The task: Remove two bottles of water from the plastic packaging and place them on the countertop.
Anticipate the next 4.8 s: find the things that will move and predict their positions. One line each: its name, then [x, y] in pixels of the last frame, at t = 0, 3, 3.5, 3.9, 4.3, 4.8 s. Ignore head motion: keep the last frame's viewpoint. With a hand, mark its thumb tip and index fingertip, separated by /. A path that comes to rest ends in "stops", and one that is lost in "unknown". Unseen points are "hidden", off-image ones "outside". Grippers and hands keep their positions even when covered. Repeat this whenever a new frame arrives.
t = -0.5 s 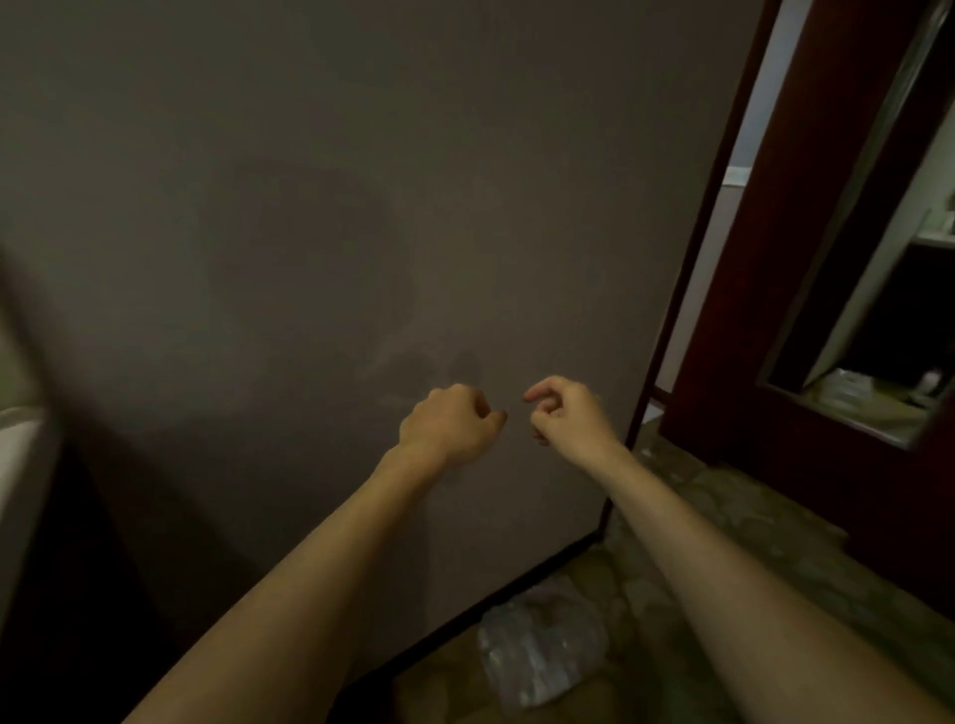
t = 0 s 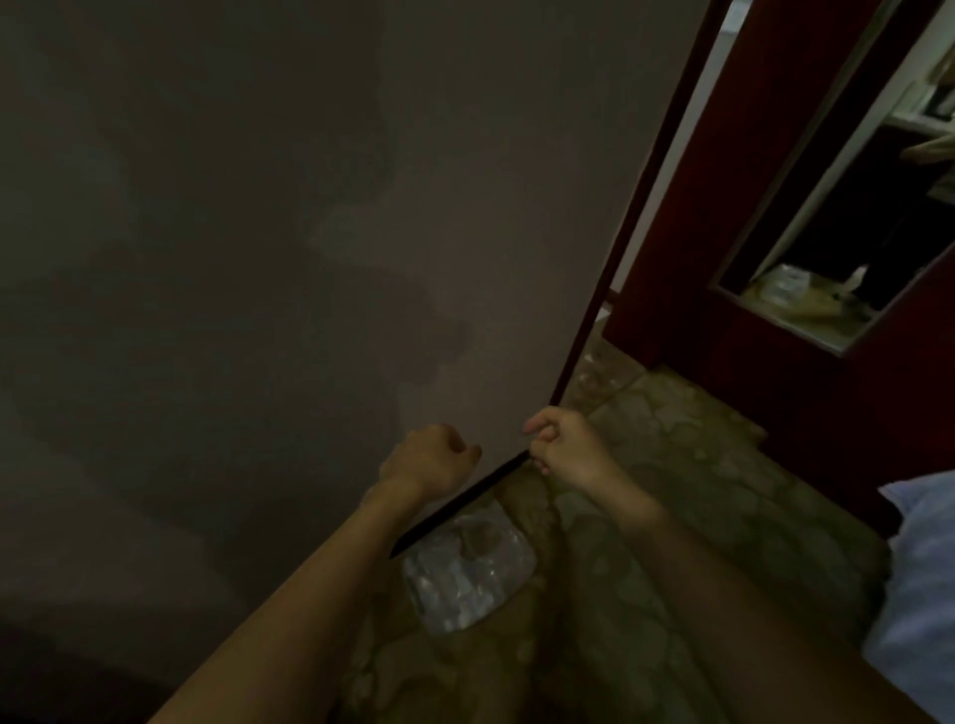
clear water bottle with white cap: hidden hidden [477, 558] [484, 576] [487, 557] [490, 524]
clear water bottle with white cap: hidden hidden hidden hidden [497, 530] [508, 512]

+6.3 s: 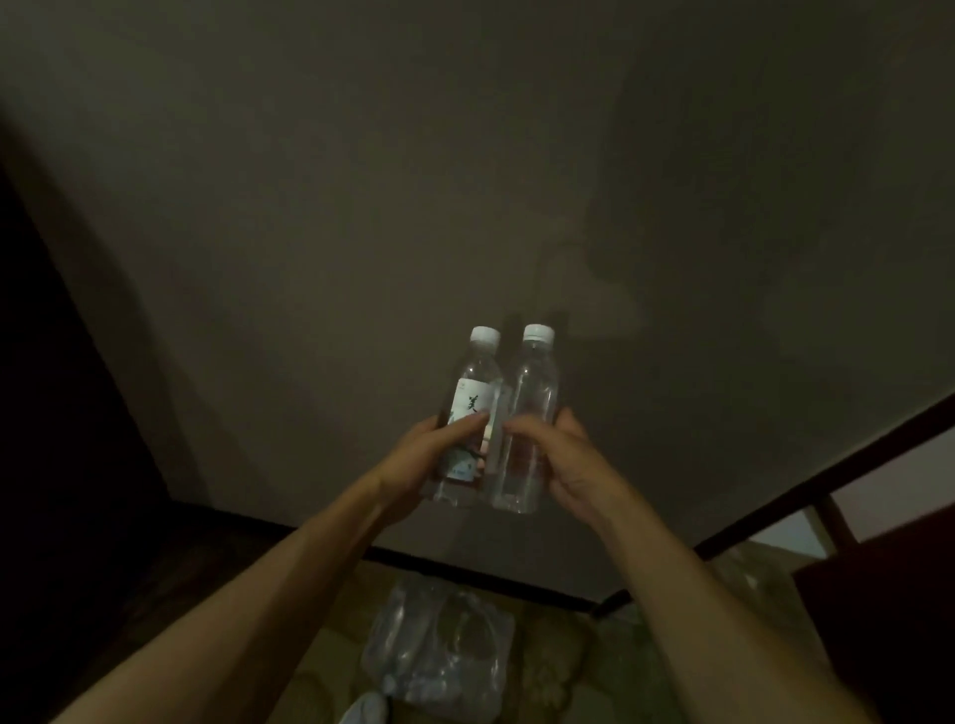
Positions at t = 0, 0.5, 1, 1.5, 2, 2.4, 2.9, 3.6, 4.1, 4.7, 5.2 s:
clear water bottle with white cap: [470, 418] [235, 419] outside hidden hidden hidden hidden outside outside outside outside
clear water bottle with white cap: [527, 421] [351, 421] outside hidden hidden outside outside outside outside outside outside
left hand: [490, 420]/[496, 427] [323, 390]/[331, 385] outside outside unknown
right hand: [494, 420]/[515, 406] [360, 366]/[340, 388] outside outside unknown

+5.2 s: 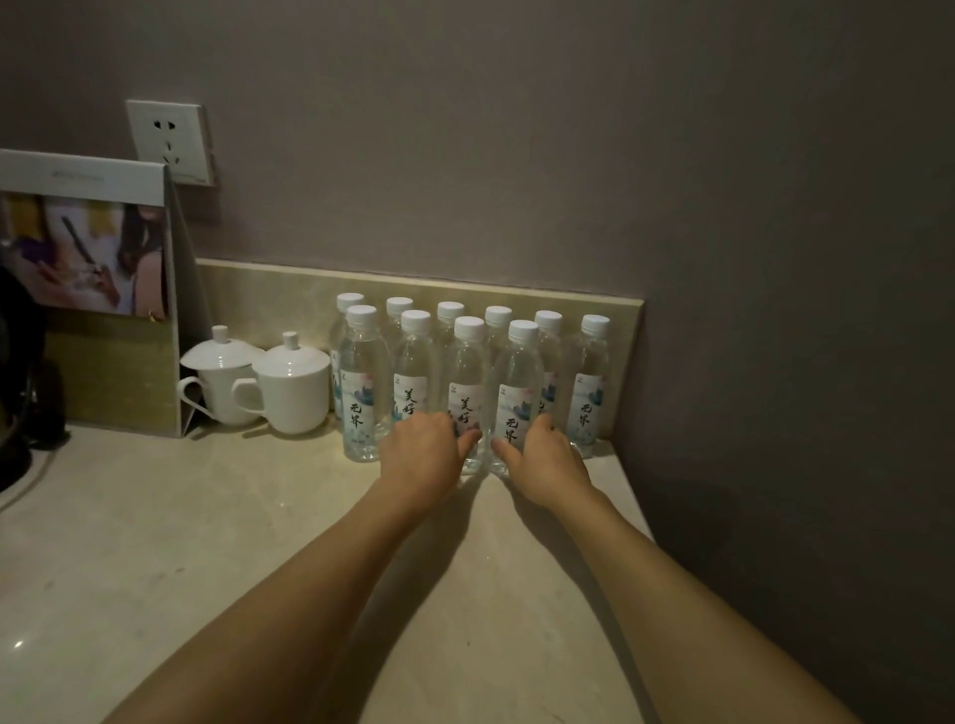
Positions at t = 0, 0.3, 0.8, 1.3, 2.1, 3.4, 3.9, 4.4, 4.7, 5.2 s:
clear water bottle with white cap: [466, 396] [466, 395] [464, 395] [464, 394] [450, 395] [550, 436] hidden hidden hidden hidden
clear water bottle with white cap: [516, 399] [516, 398] [516, 400] [516, 398] [505, 399] [596, 432] hidden hidden hidden hidden
left hand: [478, 426]/[454, 445] [478, 424]/[458, 447] [475, 424]/[457, 444] [475, 424]/[455, 440] [490, 433]/[461, 458] outside outside outside outside outside
right hand: [497, 436]/[536, 425] [498, 435]/[541, 417] [497, 434]/[540, 424] [498, 437]/[540, 423] [494, 435]/[535, 440] outside outside outside outside outside

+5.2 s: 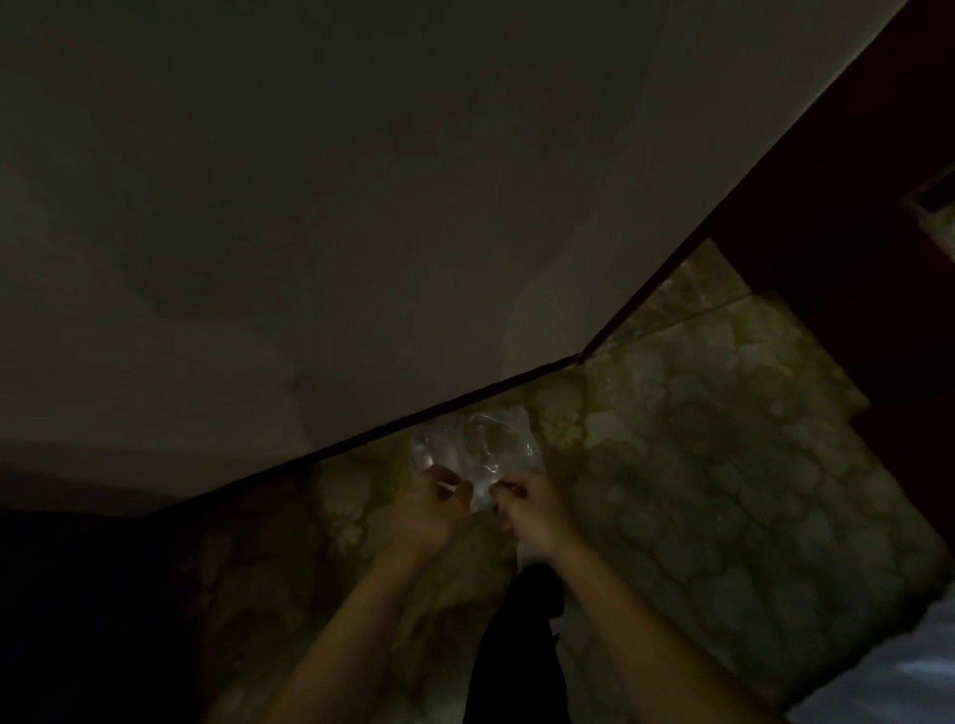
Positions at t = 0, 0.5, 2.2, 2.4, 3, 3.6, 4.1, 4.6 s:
clear water bottle with white cap: hidden hidden hidden hidden hidden hidden [467, 439] [495, 438]
clear water bottle with white cap: hidden hidden hidden hidden hidden [494, 439] [495, 421] [521, 434]
left hand: [467, 480]/[466, 482] [528, 449]/[526, 452] unknown
right hand: [488, 486]/[488, 484] [544, 456]/[540, 451] unknown

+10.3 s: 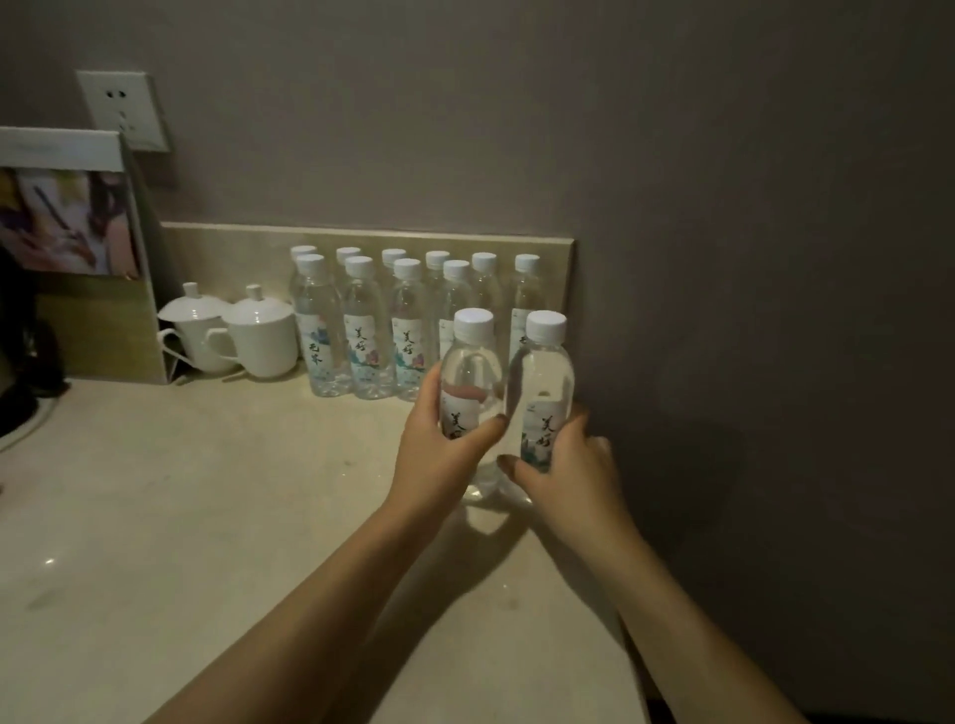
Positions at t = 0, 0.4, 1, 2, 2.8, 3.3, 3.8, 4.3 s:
clear water bottle with white cap: [472, 406] [460, 385] [447, 356] [390, 356] [380, 348] stops
clear water bottle with white cap: [539, 409] [519, 389] [500, 346] [507, 337] stops
left hand: [504, 420]/[472, 360] [484, 423]/[461, 363] [483, 381]/[439, 335] [418, 380]/[377, 337] [398, 375]/[362, 351] [394, 371]/[362, 346] [397, 374]/[364, 344] [401, 388]/[370, 359]
right hand: [499, 460]/[551, 415] [489, 443]/[524, 387] [473, 388]/[518, 357] [473, 386]/[529, 368] [483, 390]/[521, 378] stops

